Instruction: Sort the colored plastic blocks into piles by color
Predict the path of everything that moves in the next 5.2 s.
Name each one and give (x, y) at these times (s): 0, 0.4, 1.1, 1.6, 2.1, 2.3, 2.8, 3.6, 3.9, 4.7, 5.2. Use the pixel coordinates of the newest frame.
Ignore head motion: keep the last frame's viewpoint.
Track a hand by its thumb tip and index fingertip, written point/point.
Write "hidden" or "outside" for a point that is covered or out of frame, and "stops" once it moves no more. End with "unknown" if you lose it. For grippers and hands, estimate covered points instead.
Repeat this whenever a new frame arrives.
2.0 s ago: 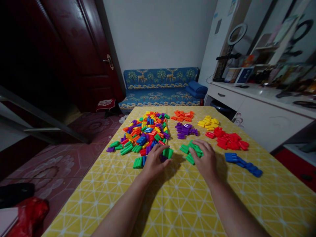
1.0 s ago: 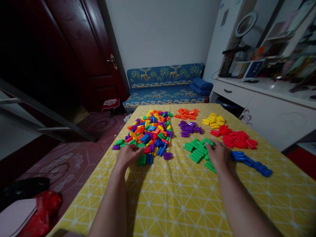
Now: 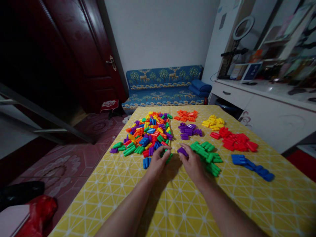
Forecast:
purple plastic block: (183, 151) (194, 126) hidden hidden hidden hidden hidden hidden hidden hidden hidden
green plastic block: (168, 157) (172, 154) (175, 157) (189, 150) hidden hidden hidden hidden hidden hidden hidden
blue plastic block: hidden hidden hidden (161, 154) (162, 151) (171, 153) (181, 153) (233, 159) stops
left hand: (172, 151)/(171, 150) (176, 157)/(172, 147) (176, 155)/(171, 151) (165, 152)/(168, 148) (162, 149)/(164, 144) (171, 153)/(170, 148) (173, 155)/(174, 153) (158, 150)/(159, 145) (156, 154)/(154, 146) (153, 146)/(155, 143) (154, 148)/(156, 144)
right hand: (182, 153)/(178, 145) (191, 126)/(191, 123) (175, 161)/(172, 150) (186, 150)/(186, 140) (180, 153)/(178, 145) (172, 159)/(171, 145) (183, 154)/(179, 144) (207, 155)/(204, 147) (171, 162)/(163, 150) (167, 154)/(170, 159) (167, 163)/(167, 159)

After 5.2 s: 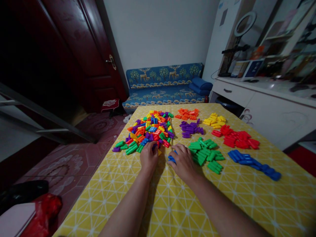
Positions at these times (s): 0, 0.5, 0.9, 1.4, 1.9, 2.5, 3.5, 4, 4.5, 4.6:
blue plastic block: (172, 159) (226, 179) (242, 172) stops
blue plastic block: (176, 152) (178, 153) (178, 153) (184, 178) (231, 173) (235, 172) stops
purple plastic block: (154, 147) (154, 147) (154, 148) (154, 149) (155, 148) (155, 148) (177, 159) (181, 154) (194, 126) hidden
left hand: (156, 146)/(158, 143) (157, 147)/(158, 144) (157, 147)/(158, 144) (157, 147)/(158, 145) (157, 147)/(159, 145) (157, 147)/(159, 144) (171, 154)/(173, 152) (160, 158)/(163, 151) (158, 147)/(161, 143) (160, 147)/(162, 144)
right hand: (169, 161)/(169, 157) (221, 176)/(220, 176) (205, 160)/(199, 156) (186, 183)/(177, 182) (226, 167)/(221, 158) (213, 166)/(214, 151) (177, 160)/(173, 153) (180, 156)/(180, 152) (190, 130)/(192, 121) (186, 134)/(187, 125)

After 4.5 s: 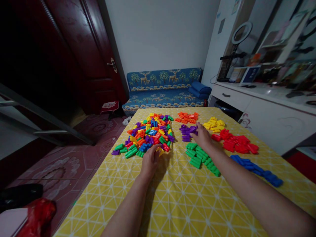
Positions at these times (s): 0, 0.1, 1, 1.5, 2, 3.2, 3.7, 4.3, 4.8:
yellow plastic block: (159, 150) (159, 150) (211, 124) hidden hidden hidden hidden hidden hidden
blue plastic block: hidden hidden hidden hidden (150, 150) (174, 160) (224, 155) hidden hidden
blue plastic block: hidden hidden hidden hidden hidden (165, 162) (167, 161) (168, 159) (174, 161)
left hand: (158, 151)/(161, 147) (160, 151)/(162, 147) (161, 153)/(164, 148) (150, 152)/(149, 142) (153, 148)/(154, 145) (172, 160)/(175, 157) (174, 161)/(176, 157) (175, 164)/(177, 154) (175, 164)/(175, 149)
right hand: (191, 133)/(192, 125) (186, 138)/(187, 129) (202, 126)/(208, 121) (171, 163)/(169, 157) (171, 164)/(168, 158) (171, 159)/(169, 152) (218, 153)/(216, 149) (233, 162)/(233, 157) (177, 169)/(173, 158)

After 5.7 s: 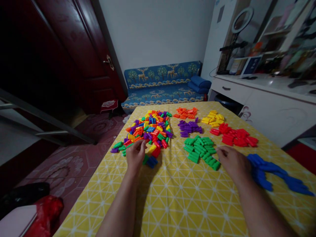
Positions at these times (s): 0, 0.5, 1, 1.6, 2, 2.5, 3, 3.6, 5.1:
blue plastic block: (223, 151) (232, 161) stops
green plastic block: (146, 159) (148, 160) (161, 157) (180, 153) (204, 143) hidden hidden hidden hidden
blue plastic block: (152, 162) (152, 162) (152, 162) (156, 163) (159, 163) (183, 159) (224, 149) hidden (225, 159)
green plastic block: (129, 151) (129, 151) (129, 151) (129, 151) (129, 151) (129, 151) (129, 151) hidden (164, 159)
purple plastic block: hidden hidden (115, 150) (115, 150) (115, 150) (115, 150) (115, 150) hidden (169, 150)
left hand: (146, 142)/(146, 142) (152, 168)/(154, 157) (165, 150)/(164, 144) (177, 163)/(175, 147) (161, 171)/(161, 159) (177, 163)/(179, 154) (147, 145)/(149, 142) (137, 144)/(126, 142) (149, 140)/(164, 139)
right hand: (220, 149)/(219, 150) (194, 152)/(191, 148) (172, 176)/(166, 160) (184, 153)/(184, 149) (200, 145)/(201, 140) (177, 162)/(174, 150) (217, 146)/(219, 145) (215, 148)/(212, 146) (171, 165)/(163, 152)

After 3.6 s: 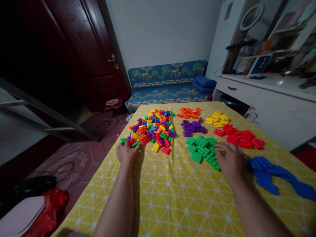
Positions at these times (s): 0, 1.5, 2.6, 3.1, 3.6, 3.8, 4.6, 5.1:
green plastic block: hidden (166, 158) (189, 149) (195, 144) hidden hidden hidden hidden
green plastic block: hidden (164, 152) (173, 151) (168, 146) (172, 148) (172, 149) (198, 146) (202, 142)
purple plastic block: hidden (171, 149) hidden (168, 155) stops
left hand: (140, 142)/(129, 140) (152, 139)/(167, 138) (173, 154)/(172, 147) (168, 149)/(167, 142) (172, 151)/(171, 143) (173, 152)/(172, 144) (165, 148)/(165, 142) (169, 164)/(171, 150)
right hand: (219, 149)/(216, 147) (173, 164)/(166, 151) (191, 149)/(191, 148) (195, 145)/(196, 140) (189, 150)/(187, 145) (189, 148)/(187, 141) (196, 145)/(194, 140) (200, 144)/(200, 137)

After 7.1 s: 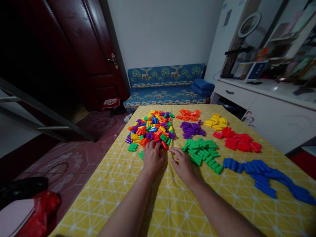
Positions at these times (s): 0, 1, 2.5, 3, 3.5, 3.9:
red plastic block: (163, 145) (166, 152) (170, 151) (227, 141) (225, 150) (225, 150)
left hand: (161, 151)/(162, 144) (165, 148)/(167, 141) (159, 150)/(164, 144) (162, 150)/(166, 148) (159, 148)/(163, 147) (156, 145)/(157, 150)
right hand: (173, 159)/(168, 151) (172, 156)/(169, 152) (172, 152)/(168, 148) (231, 133)/(231, 137) (250, 137)/(244, 128) (163, 171)/(160, 160)

